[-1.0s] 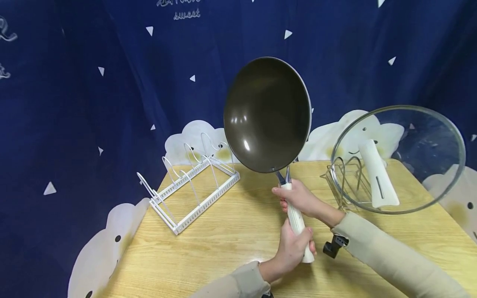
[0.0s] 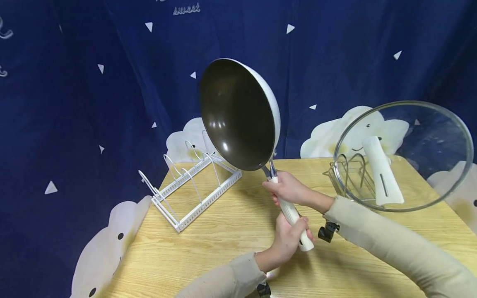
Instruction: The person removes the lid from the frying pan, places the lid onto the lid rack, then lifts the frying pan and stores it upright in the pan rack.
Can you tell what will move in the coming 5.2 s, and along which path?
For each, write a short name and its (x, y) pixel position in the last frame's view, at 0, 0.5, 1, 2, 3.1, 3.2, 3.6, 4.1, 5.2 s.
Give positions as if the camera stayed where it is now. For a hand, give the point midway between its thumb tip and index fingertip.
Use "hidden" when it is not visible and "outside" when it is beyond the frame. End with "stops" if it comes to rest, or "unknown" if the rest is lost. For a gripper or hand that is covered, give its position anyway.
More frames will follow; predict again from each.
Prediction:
white frying pan with dark interior: (242, 123) (230, 129) (223, 131) (212, 141) (210, 148) (210, 148) (209, 149) (206, 152) (205, 152)
left hand: (308, 217) (307, 217) (299, 213) (284, 208) (281, 210) (281, 209) (278, 208) (274, 204) (269, 203)
right hand: (269, 188) (263, 188) (257, 187) (247, 189) (244, 193) (243, 192) (242, 192) (239, 191) (237, 189)

